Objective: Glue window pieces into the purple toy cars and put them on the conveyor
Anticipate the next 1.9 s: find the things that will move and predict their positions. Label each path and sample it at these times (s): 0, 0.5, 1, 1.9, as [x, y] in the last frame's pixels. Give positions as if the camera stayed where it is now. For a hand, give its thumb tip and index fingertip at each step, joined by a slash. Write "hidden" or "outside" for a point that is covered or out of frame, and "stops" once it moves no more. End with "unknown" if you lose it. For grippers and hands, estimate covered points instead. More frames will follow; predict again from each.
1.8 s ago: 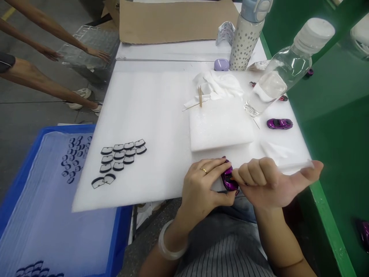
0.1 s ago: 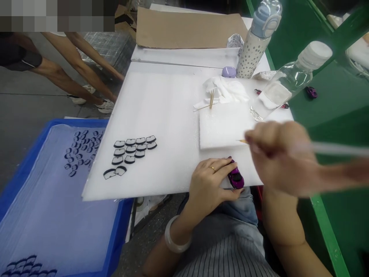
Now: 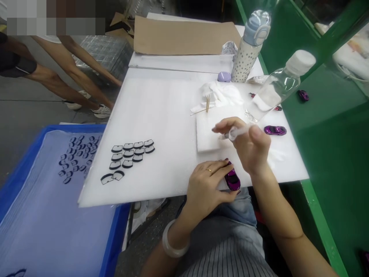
wooden toothpick: hidden [263, 133] [241, 177] [230, 113]
right hand: [263, 125]/[233, 138] [260, 132]/[254, 130] [246, 181]/[245, 177] [231, 113]/[226, 114]

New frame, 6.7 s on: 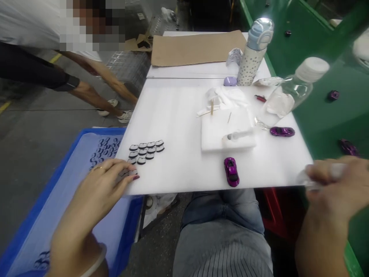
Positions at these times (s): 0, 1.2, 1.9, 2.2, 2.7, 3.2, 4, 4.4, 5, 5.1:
purple toy car: [232, 172] [232, 172] [234, 168] [234, 170] [233, 169] [233, 169] [338, 192] stops
purple toy car: [348, 148] [348, 148] [348, 148] [348, 148] [348, 148] [348, 148] outside [289, 162] [225, 176] [227, 176]
clear glue syringe: [238, 135] [238, 135] [238, 135] [238, 135] [238, 135] [238, 135] [238, 135] [238, 135] [240, 138] [252, 130]
black-edged window piece: [131, 174] [222, 177] [235, 178] [234, 178] [234, 176] [234, 177] hidden hidden hidden hidden
small white wiping cloth: [308, 179] [234, 174] [242, 174] [240, 174] [243, 174] [267, 162] [274, 154] stops
left hand: [136, 174]/[134, 171] [220, 176]/[222, 173] [238, 180]/[238, 172] [228, 173]/[234, 167] [231, 179]/[235, 168] [230, 182]/[234, 175] [230, 182]/[232, 178] [235, 181]/[233, 163] [219, 191]/[234, 171] [222, 190]/[232, 169]
right hand: [363, 159]/[336, 175] [234, 180]/[231, 177] [245, 174]/[242, 176] [242, 176]/[242, 176] [243, 178]/[243, 175] [266, 160]/[273, 153] [366, 191]/outside [289, 176]/[287, 161] [228, 139]/[225, 140] [235, 140]/[229, 142]

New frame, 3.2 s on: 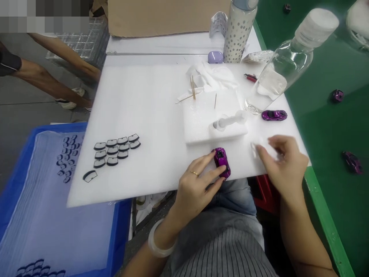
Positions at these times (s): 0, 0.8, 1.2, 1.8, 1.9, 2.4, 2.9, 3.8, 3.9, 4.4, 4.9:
purple toy car: [222, 162] [340, 183] stops
purple toy car: [352, 162] [361, 171] [284, 151] [211, 175] [213, 175] [215, 168] stops
clear glue syringe: [228, 122] [228, 122] [228, 122] [229, 126] [242, 115] [280, 177] [266, 159] [267, 174] [272, 174] [281, 174] [270, 175]
small white wiping cloth: [259, 150] [266, 141] stops
left hand: [220, 175]/[224, 168] [220, 176]/[222, 171] [226, 174]/[223, 155] [209, 186]/[224, 163] [213, 185]/[221, 162] [223, 180]/[223, 159] stops
right hand: [258, 148]/[265, 141] [349, 169]/[359, 164] [282, 163]/[280, 148] [214, 128]/[212, 129] [222, 129]/[216, 131] [262, 186]/[255, 186] [326, 143]/[261, 173] [301, 171]/[258, 184] [288, 173]/[264, 187] [296, 191]/[267, 186] [268, 182]/[260, 187]

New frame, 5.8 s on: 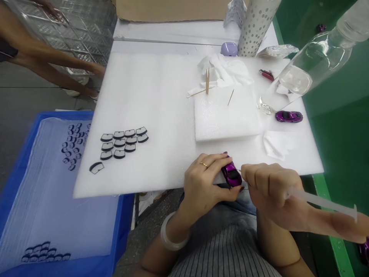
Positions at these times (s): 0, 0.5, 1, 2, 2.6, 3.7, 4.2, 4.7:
purple toy car: [231, 173] [232, 173] [231, 174] [232, 171] [231, 172] [231, 171] [230, 170] [228, 166]
clear glue syringe: [297, 193] [347, 158] [281, 110] stops
small reddish window piece: hidden hidden hidden hidden hidden hidden [241, 180] [230, 175]
left hand: [240, 182]/[233, 161] [241, 184]/[233, 161] [240, 182]/[232, 162] [243, 179]/[230, 162] [240, 183]/[232, 163] [241, 184]/[230, 161] [221, 170]/[228, 167] [219, 170]/[229, 166]
right hand: [366, 230]/[286, 202] [315, 152]/[304, 168] [249, 172]/[248, 172] [254, 183]/[255, 189] [324, 125]/[324, 121] [291, 88]/[292, 87] [245, 188]/[256, 213] [233, 183]/[240, 203]

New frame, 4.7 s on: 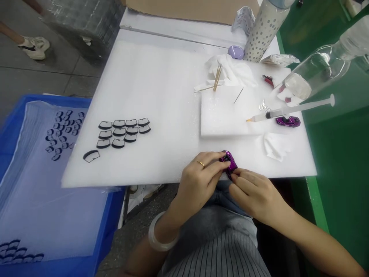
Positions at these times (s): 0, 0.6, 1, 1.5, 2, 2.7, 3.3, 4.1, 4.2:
small reddish window piece: [232, 172] [230, 171] hidden hidden hidden [217, 175] [229, 188] [231, 173] [232, 174]
left hand: [221, 166]/[231, 163] [220, 164]/[228, 161] [224, 165]/[228, 164] [214, 168]/[219, 177] [225, 166]/[222, 174] [213, 175]/[219, 175] [228, 186]/[226, 204] [231, 175]/[234, 185] [233, 177]/[236, 186]
right hand: [235, 180]/[240, 200] [231, 176]/[241, 199] [253, 186]/[267, 209] [266, 195]/[284, 221] [262, 198]/[280, 220] [232, 176]/[239, 166] [230, 179]/[236, 177] [231, 172]/[231, 169] [234, 169]/[232, 171]

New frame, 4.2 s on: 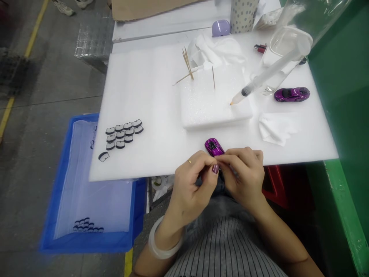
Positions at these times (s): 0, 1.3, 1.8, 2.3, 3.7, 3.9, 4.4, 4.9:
purple toy car: hidden outside [304, 108] stops
purple toy car: [362, 24] [362, 24] [362, 24] outside hidden [303, 78] stops
wooden toothpick: [213, 78] [213, 78] [213, 78] [213, 78] [213, 78] [213, 78] [214, 80] [220, 121]
right hand: [221, 157]/[218, 160] outside [348, 90]/[352, 79] [358, 74]/outside [232, 30]/[240, 34] unknown

